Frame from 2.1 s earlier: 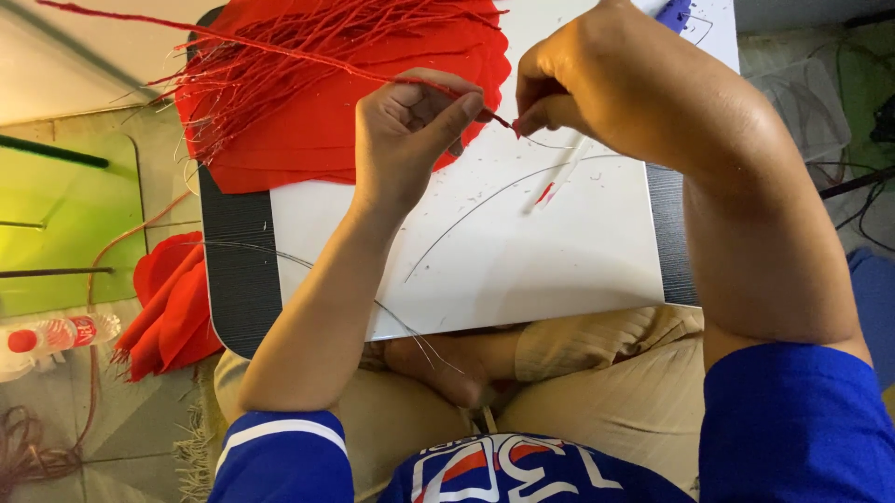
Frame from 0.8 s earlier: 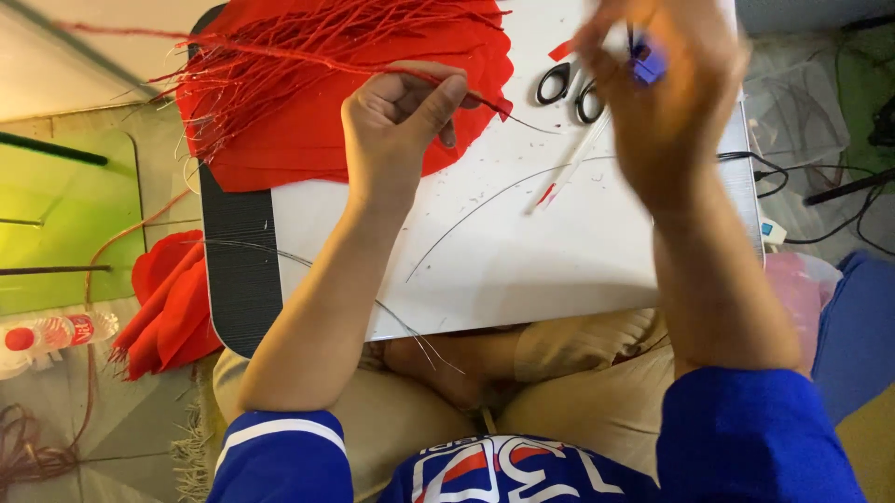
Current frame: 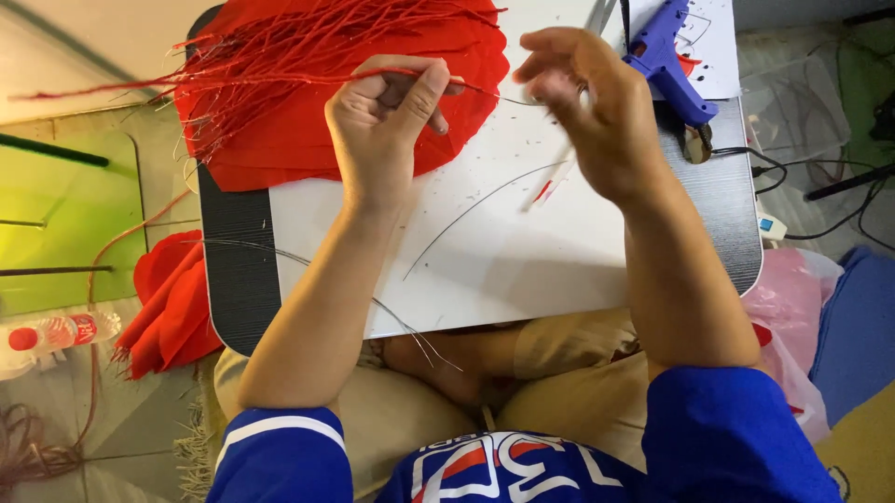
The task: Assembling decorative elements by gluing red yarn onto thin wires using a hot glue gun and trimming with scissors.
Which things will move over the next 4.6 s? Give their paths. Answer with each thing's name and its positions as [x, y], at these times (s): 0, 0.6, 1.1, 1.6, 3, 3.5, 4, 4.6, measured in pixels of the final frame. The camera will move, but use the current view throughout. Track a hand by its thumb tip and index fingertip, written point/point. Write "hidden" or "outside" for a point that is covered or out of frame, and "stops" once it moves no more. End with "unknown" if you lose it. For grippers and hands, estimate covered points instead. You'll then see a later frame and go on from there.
thin wire wrapped in red: [287, 80] [327, 105] [374, 98] [332, 130] [301, 154] [314, 165] [310, 158] [310, 152]
blue hot glue gun: [660, 56] [660, 56] [660, 56] [660, 56] [723, 6] [584, 61] [572, 68] [568, 74]
left hand: [441, 77]/[437, 71] [465, 93]/[476, 93] [453, 94]/[476, 97] [447, 83]/[466, 73] [417, 63]/[417, 43] stops
right hand: [530, 93]/[520, 53] [518, 98]/[512, 98] [506, 98]/[513, 98] [500, 104]/[515, 55] [677, 37]/outside [565, 98]/[556, 97] [549, 99]/[553, 108] [545, 104]/[551, 108]

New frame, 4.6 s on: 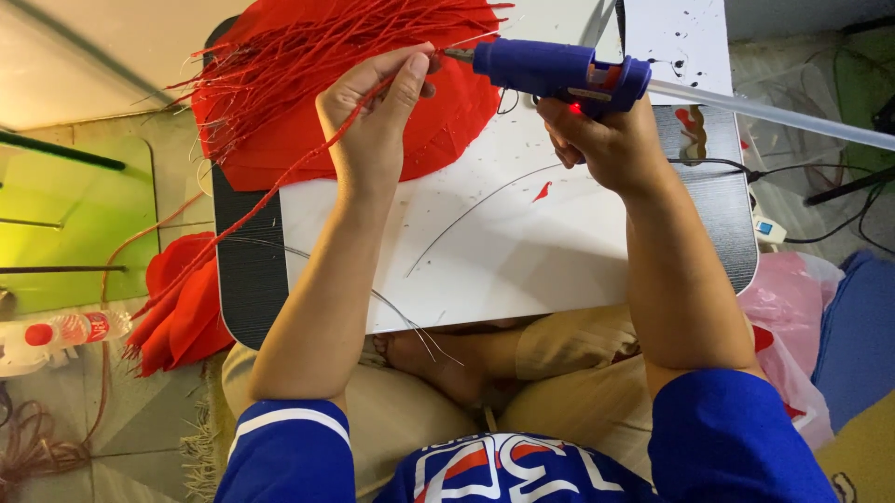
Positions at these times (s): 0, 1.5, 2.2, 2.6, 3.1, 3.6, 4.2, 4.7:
thin wire wrapped in red: [315, 152] [314, 147] [300, 141] [318, 140] [345, 182] [374, 133] [369, 56] [343, 77]
blue hot glue gun: [565, 75] [568, 83] [628, 65] [650, 71] stops
left hand: [424, 68]/[422, 48] [416, 62]/[415, 47] [401, 66]/[405, 51] [425, 75]/[440, 68] [476, 105]/[475, 86] [495, 132]/[498, 116] [489, 121]/[495, 86] [469, 110]/[473, 68]
right hand: [544, 105]/[549, 108] [552, 113]/[564, 101] [645, 90]/[660, 49] [504, 71]/[501, 87] [514, 83]/[532, 88] [518, 97]/[534, 95] [520, 99]/[532, 102] [514, 100]/[526, 107]

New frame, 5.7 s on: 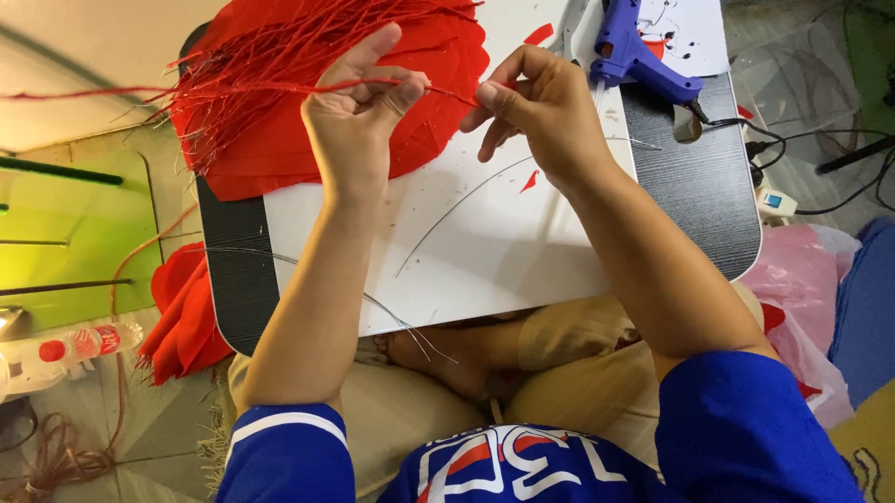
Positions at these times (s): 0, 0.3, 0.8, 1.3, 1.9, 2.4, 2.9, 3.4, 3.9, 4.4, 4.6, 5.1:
thin wire wrapped in red: [287, 87] [345, 39] [314, 59] [292, 97] [321, 48] [360, 127] [276, 87] [264, 97] [299, 152] [229, 109] [222, 132] [211, 102]
left hand: [423, 86]/[390, 35] [422, 90]/[383, 15] [439, 93]/[422, 51] [447, 99]/[448, 81] [453, 111]/[450, 98] [469, 115]/[465, 95] [461, 113]/[460, 106] [444, 94]/[444, 90] [460, 101]/[458, 93] [385, 53]/[386, 46] [367, 47]/[368, 35] [355, 39]/[334, 8]
right hand: [480, 87]/[495, 94] [478, 91]/[496, 96] [483, 82]/[504, 81] [481, 101]/[498, 101] [468, 107]/[485, 116] [479, 111]/[500, 111] [521, 55]/[505, 86] [532, 50]/[500, 66] [478, 110]/[472, 119] [581, 12]/[571, 9] [567, 46]/[574, 42] [547, 82]/[553, 79]

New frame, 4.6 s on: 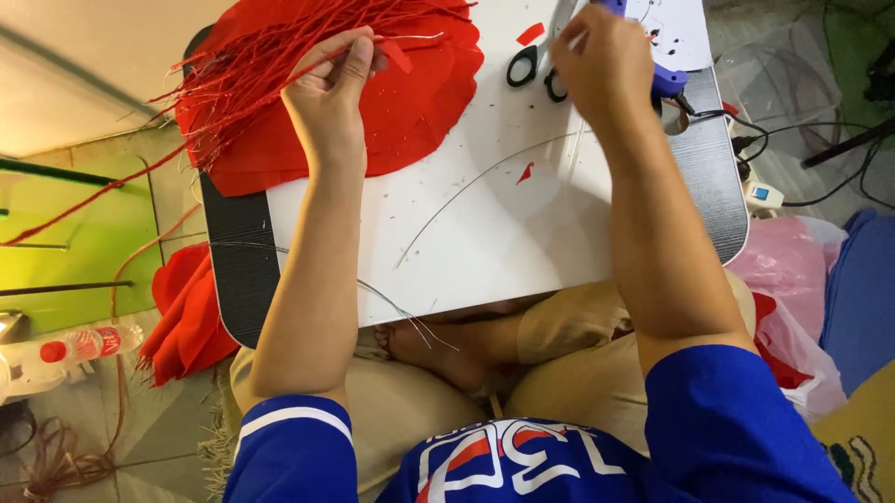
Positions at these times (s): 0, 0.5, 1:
thin wire wrapped in red: [224, 127] [212, 98] [180, 126]
black-handled scissors: [545, 49] [548, 40] [513, 48]
left hand: [366, 43]/[366, 32] [354, 35]/[333, 5] [339, 39]/[313, 9]
right hand: [563, 43]/[569, 39] [543, 78]/[550, 75] [525, 87]/[546, 58]

